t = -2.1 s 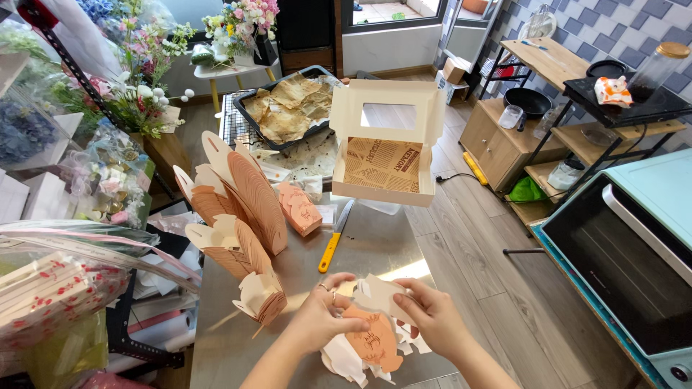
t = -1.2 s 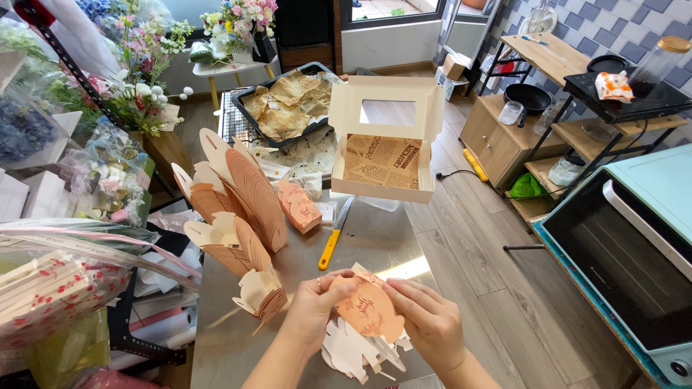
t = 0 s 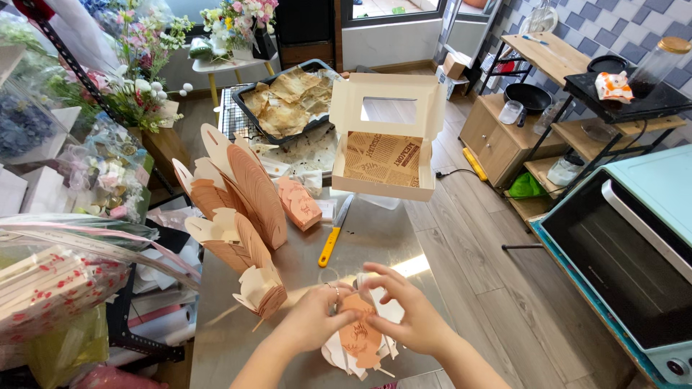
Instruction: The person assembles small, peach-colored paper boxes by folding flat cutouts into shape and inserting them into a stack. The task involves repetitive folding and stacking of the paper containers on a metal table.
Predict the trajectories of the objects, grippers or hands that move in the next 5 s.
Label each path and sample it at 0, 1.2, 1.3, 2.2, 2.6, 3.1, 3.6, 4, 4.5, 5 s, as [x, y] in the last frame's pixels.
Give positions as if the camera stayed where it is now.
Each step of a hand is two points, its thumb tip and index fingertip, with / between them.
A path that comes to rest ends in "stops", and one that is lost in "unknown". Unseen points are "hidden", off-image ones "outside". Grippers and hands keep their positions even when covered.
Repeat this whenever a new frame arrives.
peach paper box cutout: [360, 323] [361, 320] [360, 311] [273, 263] [248, 304] [257, 282] stops
peach paper box cutout: [344, 351] [344, 351] [344, 351] [344, 351] [344, 351] [344, 351] [344, 351] [389, 313] [388, 311] [364, 320]
left hand: [358, 316]/[350, 301] [360, 303]/[348, 301] [365, 308]/[346, 302] [260, 315]/[212, 298] [280, 324]/[226, 295] [300, 309]/[270, 293] [363, 339]/[352, 302] [364, 344]/[347, 299] [367, 335]/[338, 282] [364, 308]/[365, 304]
right hand: [375, 317]/[373, 293] [365, 295]/[360, 283] [366, 295]/[361, 282] [283, 285]/[264, 251] [249, 298]/[221, 291] [397, 319]/[419, 288] [412, 303]/[425, 293] [421, 291]/[424, 290] [411, 293]/[413, 283] [381, 295]/[382, 283]

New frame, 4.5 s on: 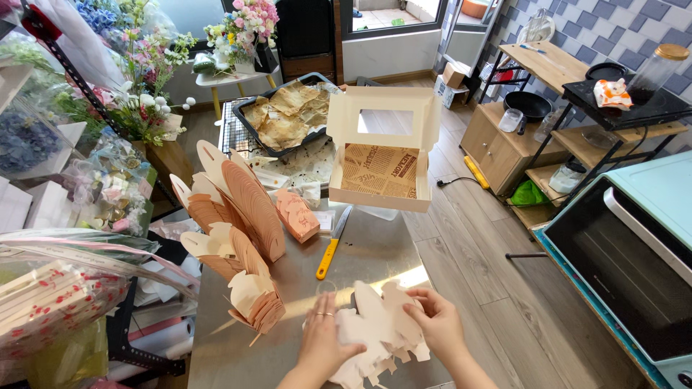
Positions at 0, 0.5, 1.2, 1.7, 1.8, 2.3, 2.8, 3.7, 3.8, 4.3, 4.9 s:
peach paper box cutout: [378, 322] [354, 331] [360, 317] [362, 335] [365, 331] [343, 289] [333, 292] [344, 287] [355, 298] [341, 307] [355, 331]
left hand: [362, 346]/[332, 293] [358, 318]/[359, 315] [352, 313]/[358, 308] [340, 314]/[348, 304] [342, 316]/[349, 303] [349, 304]/[353, 307] [356, 311]/[360, 310] [358, 318]/[364, 317] [363, 323]/[369, 321] [329, 294]/[349, 295] [342, 308]/[352, 302]
right hand: [405, 302]/[406, 292] [374, 305]/[376, 293] [374, 306]/[376, 269] [380, 316]/[365, 310] [385, 308]/[366, 310] [374, 304]/[372, 297] [368, 301]/[375, 300] [371, 290]/[372, 280] [374, 279]/[374, 270] [357, 305]/[362, 293] [354, 287]/[350, 273]

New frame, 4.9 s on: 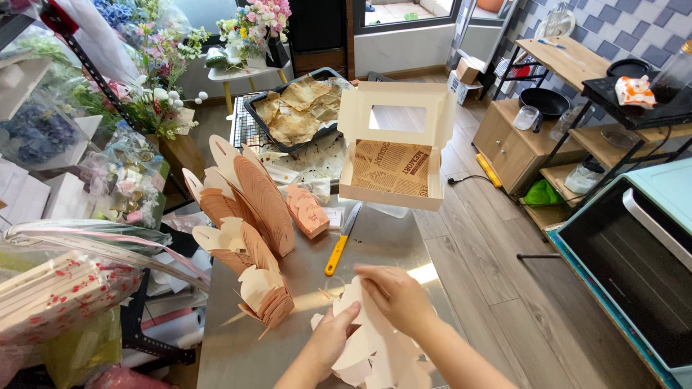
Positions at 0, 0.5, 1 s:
peach paper box cutout: [365, 330] [356, 301] [380, 323]
left hand: [354, 305]/[363, 300] [313, 287]/[338, 287] [371, 326]/[364, 296]
right hand: [367, 286]/[362, 271] [399, 304]/[398, 300] [399, 307]/[393, 294]

